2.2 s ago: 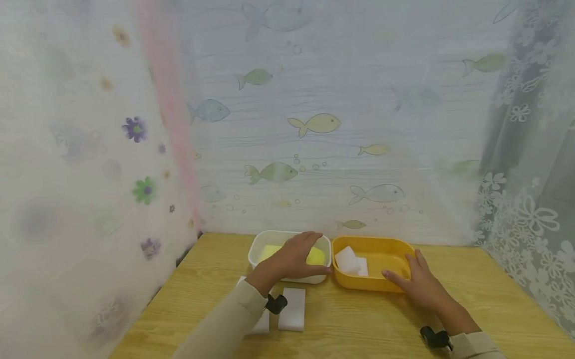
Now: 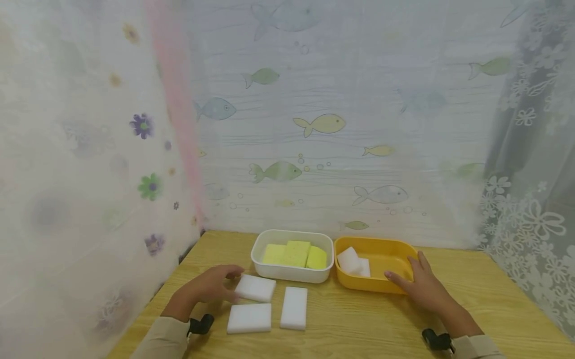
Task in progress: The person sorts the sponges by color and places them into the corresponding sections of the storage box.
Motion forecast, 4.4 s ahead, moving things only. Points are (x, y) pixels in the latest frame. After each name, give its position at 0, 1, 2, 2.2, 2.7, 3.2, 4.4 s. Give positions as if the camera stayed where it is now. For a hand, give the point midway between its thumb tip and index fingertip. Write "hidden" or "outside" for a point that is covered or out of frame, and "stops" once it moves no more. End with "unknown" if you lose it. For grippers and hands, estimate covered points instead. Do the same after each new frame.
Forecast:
white rectangular sponge: (256, 288) (258, 290) (262, 290) (263, 289) (267, 288) (270, 285) (296, 268)
left hand: (240, 285) (242, 289) (245, 288) (246, 287) (250, 286) (253, 285) (277, 271)

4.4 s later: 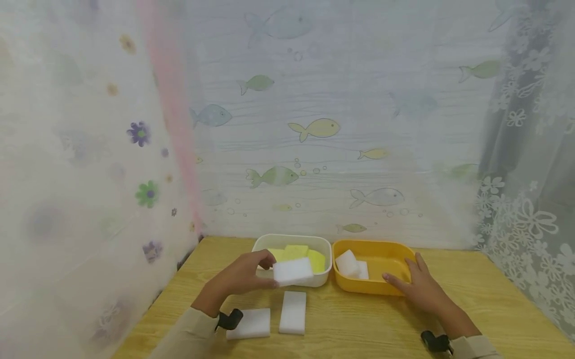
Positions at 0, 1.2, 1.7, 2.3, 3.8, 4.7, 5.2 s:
white rectangular sponge: (293, 271) (328, 252) (340, 246) (348, 248) (373, 260) (372, 268) (370, 268)
left hand: (275, 275) (312, 260) (323, 254) (334, 256) (362, 270) (357, 265) (340, 265)

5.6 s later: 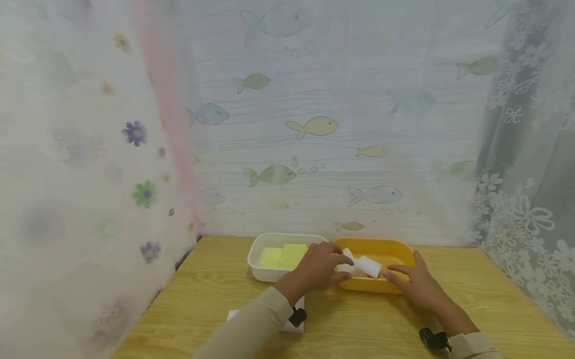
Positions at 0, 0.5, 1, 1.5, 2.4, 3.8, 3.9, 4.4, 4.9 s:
white rectangular sponge: (296, 325) (296, 325) (296, 325) (296, 325) (296, 325) (291, 312) (291, 312) (294, 310) (296, 308)
left hand: (349, 271) (366, 276) (332, 266) (299, 271) (277, 274) (286, 308) (286, 307) (288, 305) (290, 302)

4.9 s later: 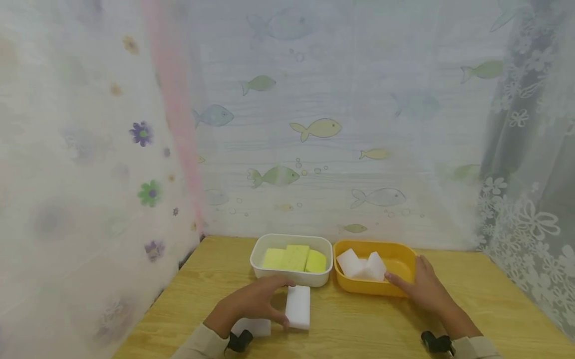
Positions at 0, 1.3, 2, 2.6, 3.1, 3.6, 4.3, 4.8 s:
white rectangular sponge: (298, 307) (329, 270) (341, 256) (347, 254) (357, 258) (375, 259) (387, 255) (382, 251)
left hand: (292, 303) (320, 269) (332, 257) (340, 255) (349, 261) (366, 263) (376, 257) (373, 254)

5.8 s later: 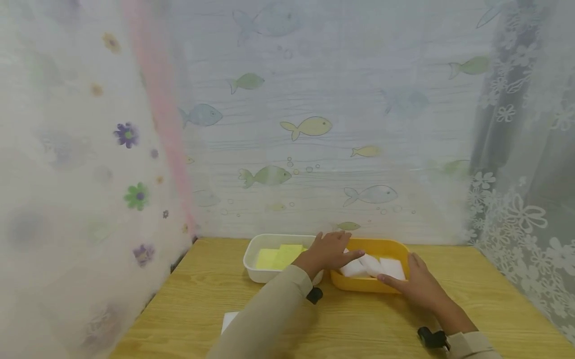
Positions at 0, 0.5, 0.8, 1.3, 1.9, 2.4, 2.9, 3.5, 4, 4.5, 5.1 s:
white rectangular sponge: (229, 319) (229, 319) (229, 319) (229, 319) (229, 319) (229, 319) (241, 323) (241, 323) (247, 320) (261, 303) (277, 290)
left hand: (355, 243) (336, 241) (315, 248) (278, 267) (248, 300) (234, 308) (230, 320) (229, 327) (236, 320) (250, 304) (267, 291)

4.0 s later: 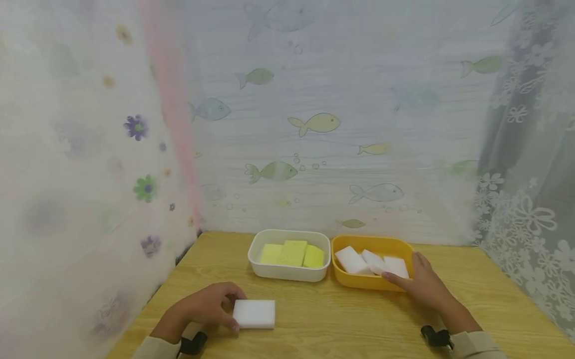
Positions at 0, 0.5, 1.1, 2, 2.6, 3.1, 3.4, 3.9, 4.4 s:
white rectangular sponge: (254, 313) (270, 294) (288, 283) (320, 268) (335, 252) (347, 248) (361, 245) (367, 244) hidden
left hand: (241, 313) (255, 298) (272, 285) (302, 271) (321, 262) (331, 261) (341, 260) (351, 257) unknown

